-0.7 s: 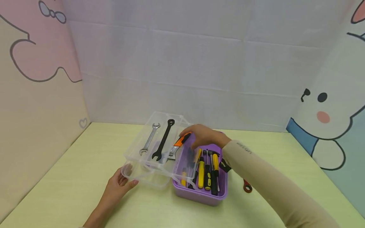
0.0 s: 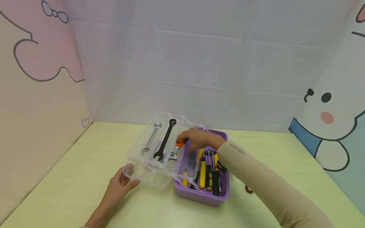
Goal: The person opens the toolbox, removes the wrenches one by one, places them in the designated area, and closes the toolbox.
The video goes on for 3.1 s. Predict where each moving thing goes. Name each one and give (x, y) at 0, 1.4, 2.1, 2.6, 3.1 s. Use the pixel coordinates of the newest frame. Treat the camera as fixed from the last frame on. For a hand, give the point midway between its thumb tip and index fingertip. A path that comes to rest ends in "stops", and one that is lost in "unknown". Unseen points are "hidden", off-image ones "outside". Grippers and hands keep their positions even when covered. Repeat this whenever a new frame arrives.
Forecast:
orange-handled adjustable wrench: (180, 144) (188, 149) stops
right hand: (181, 147) (189, 150) (190, 147) (190, 149) (191, 151)

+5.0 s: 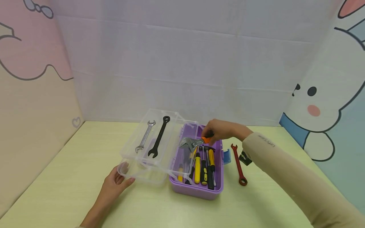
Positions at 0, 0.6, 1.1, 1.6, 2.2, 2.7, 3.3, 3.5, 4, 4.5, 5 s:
orange-handled adjustable wrench: (205, 140) (218, 139) (228, 139) (236, 137) (246, 141) (252, 147) (257, 153) (258, 155) (260, 160) stops
right hand: (204, 144) (216, 142) (225, 143) (230, 140) (240, 143) (246, 146) (252, 152) (254, 153) (256, 158) stops

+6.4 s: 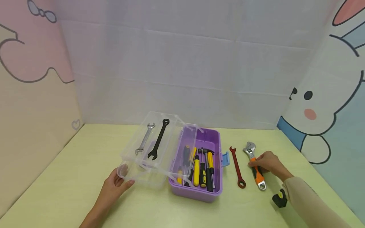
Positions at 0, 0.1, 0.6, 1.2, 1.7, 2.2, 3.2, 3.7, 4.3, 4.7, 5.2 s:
right hand: (252, 167) (252, 167) (253, 167) (255, 166) (254, 164) (254, 162) (249, 151) (245, 147) (239, 140) (234, 138) (225, 134)

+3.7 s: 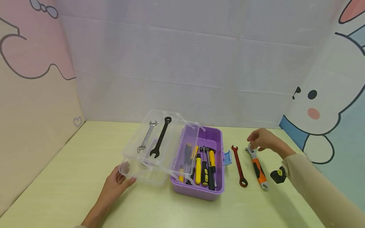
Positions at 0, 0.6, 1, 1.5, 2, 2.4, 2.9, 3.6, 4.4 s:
right hand: (248, 146) (241, 139) (237, 137) (228, 133) (219, 131) (212, 131) (202, 129) (188, 126) (169, 127)

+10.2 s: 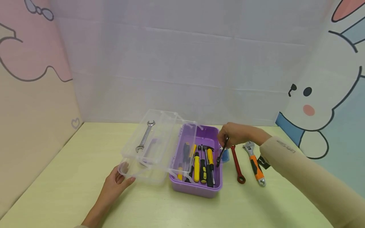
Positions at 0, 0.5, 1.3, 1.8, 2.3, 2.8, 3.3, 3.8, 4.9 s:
black combination wrench: (225, 146) (239, 150) (253, 153) (263, 147) (270, 150) (273, 155) (275, 159) (273, 161) (273, 162)
right hand: (225, 148) (238, 154) (252, 155) (260, 150) (265, 151) (270, 155) (272, 158) (271, 160) (271, 163)

